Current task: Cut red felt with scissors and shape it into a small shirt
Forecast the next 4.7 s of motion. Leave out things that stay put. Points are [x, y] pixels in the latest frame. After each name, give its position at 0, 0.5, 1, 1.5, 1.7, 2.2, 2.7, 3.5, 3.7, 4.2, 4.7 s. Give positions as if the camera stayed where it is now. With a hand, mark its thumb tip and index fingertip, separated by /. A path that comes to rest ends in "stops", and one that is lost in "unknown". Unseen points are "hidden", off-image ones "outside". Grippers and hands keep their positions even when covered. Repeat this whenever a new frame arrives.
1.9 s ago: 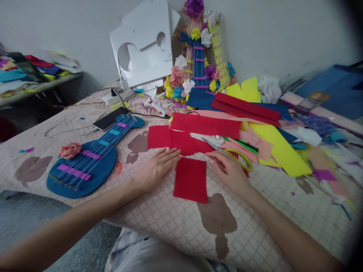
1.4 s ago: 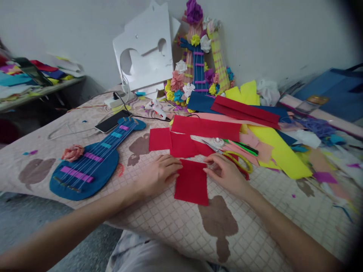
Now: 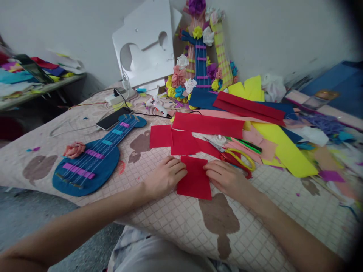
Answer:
red felt square: [194, 178] [194, 177] [194, 177] [194, 178] [194, 178] [194, 178] [193, 179] [193, 179] [193, 179] [192, 177] [193, 154]
left hand: [184, 176]/[187, 175] [185, 178]/[189, 175] [181, 174]/[185, 172] [188, 179]/[196, 175] [188, 180]/[195, 175] [187, 180]/[194, 175] [190, 186]/[192, 163] [181, 188]/[187, 167] [178, 171]/[184, 161] [194, 147]/[195, 140] [188, 149]/[188, 149]
right hand: [212, 175]/[205, 178] [213, 176]/[206, 178] [213, 177]/[206, 179] [214, 176]/[206, 175] [207, 180]/[200, 166] [203, 180]/[201, 156] [197, 188]/[196, 162] [200, 181]/[195, 161] [206, 162]/[203, 156] [200, 163]/[200, 161] [210, 155]/[208, 155]

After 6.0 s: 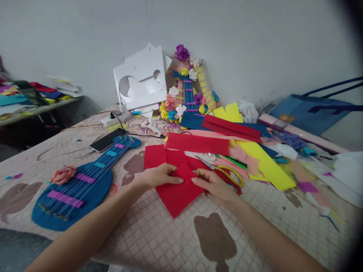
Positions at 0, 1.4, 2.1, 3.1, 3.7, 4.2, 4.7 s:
red felt square: [179, 190] [178, 181] [180, 188] [182, 173] [183, 173] [178, 181] [175, 164]
scissors with red and yellow handles: [216, 168] [220, 160] [213, 166] [219, 163] [219, 163] [212, 167] [214, 167]
left hand: [186, 181]/[182, 182] [179, 175]/[182, 175] [183, 180]/[183, 181] [182, 168]/[183, 160] [175, 164]/[181, 158] [173, 181]/[182, 178] [171, 160]/[172, 156]
right hand: [192, 179]/[194, 181] [222, 177]/[221, 172] [199, 184]/[201, 176] [201, 175]/[205, 170] [201, 175]/[205, 171] [196, 183]/[200, 175] [200, 181]/[199, 174]

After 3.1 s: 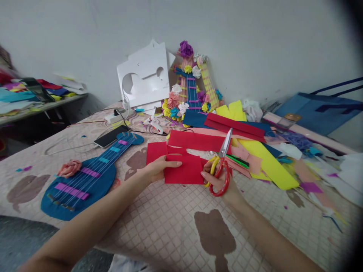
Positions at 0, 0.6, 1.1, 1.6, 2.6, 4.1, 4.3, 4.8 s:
red felt square: [183, 169] [184, 169] [179, 177] [176, 160] [173, 155] [174, 159] stops
scissors with red and yellow handles: [221, 161] [221, 161] [214, 164] [216, 164] [196, 188] [202, 186] stops
left hand: [183, 165]/[184, 157] [176, 160]/[182, 155] [175, 176]/[183, 175] [173, 156]/[174, 153] [170, 148]/[171, 145] [171, 155]/[169, 152] stops
right hand: [202, 172]/[207, 168] [202, 172]/[206, 168] [198, 179]/[201, 172] [201, 177]/[200, 171] [211, 183]/[185, 214] [217, 180]/[191, 211] [217, 179]/[195, 214] [216, 181]/[194, 215]

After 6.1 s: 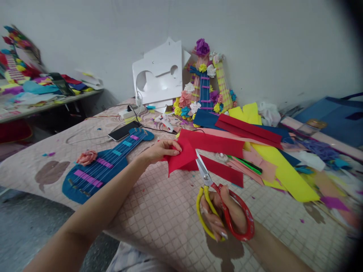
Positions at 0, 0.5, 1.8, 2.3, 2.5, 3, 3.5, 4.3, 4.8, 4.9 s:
red felt square: [182, 156] [182, 156] [183, 158] [184, 158] [185, 160] [185, 160] [187, 164] [186, 163] [188, 165] [188, 165]
left hand: [179, 154]/[179, 152] [180, 155]/[180, 153] [182, 156]/[183, 155] [183, 156]/[183, 156] [184, 159]/[185, 158] [183, 159]/[185, 158] [185, 163]/[187, 162] [184, 162]/[186, 162] [186, 165]/[189, 165] [186, 165]/[188, 164]

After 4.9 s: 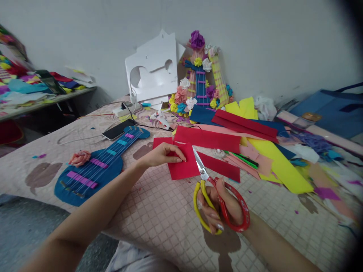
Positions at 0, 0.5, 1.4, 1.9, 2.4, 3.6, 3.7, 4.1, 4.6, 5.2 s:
red felt square: [184, 162] [184, 163] [185, 167] [184, 167] [190, 177] [191, 172] [191, 172] [192, 170] [195, 165] [197, 166]
scissors with red and yellow handles: [206, 179] [206, 180] [207, 180] [212, 173] [221, 166] [225, 164] stops
left hand: [182, 162]/[185, 162] [182, 163]/[184, 163] [185, 166]/[187, 167] [184, 166]/[186, 166] [193, 169]/[195, 168] [192, 158]/[189, 165] stops
right hand: [220, 177]/[203, 205] [218, 178]/[200, 204] [218, 177]/[202, 202] [222, 172]/[207, 192] [206, 179]/[209, 176] [206, 175]/[212, 174] [206, 175]/[212, 173] [208, 172]/[214, 172] stops

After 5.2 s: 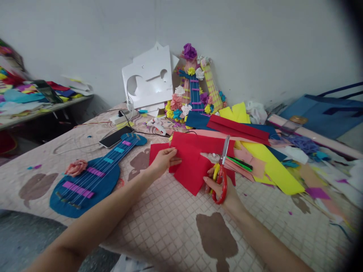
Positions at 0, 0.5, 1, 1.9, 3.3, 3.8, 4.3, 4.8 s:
red felt square: [193, 172] [199, 175] [195, 177] [198, 199] [190, 171] [192, 176] [191, 174] [178, 155]
scissors with red and yellow handles: [221, 166] [227, 165] [234, 159] [220, 167] [224, 164] [217, 168] [218, 167] [208, 177]
left hand: [179, 150]/[178, 152] [196, 188]/[198, 164] [192, 171]/[190, 172] [198, 174]/[196, 174] [193, 172]/[192, 171] [195, 171]/[195, 164] [191, 176]/[192, 173] [176, 149]/[176, 146]
right hand: [204, 176]/[210, 174] [211, 174]/[216, 172] [218, 167]/[221, 172] [206, 177]/[212, 175] [212, 171]/[214, 171] [206, 178]/[211, 175] [207, 176]/[211, 175] [226, 181]/[198, 193]

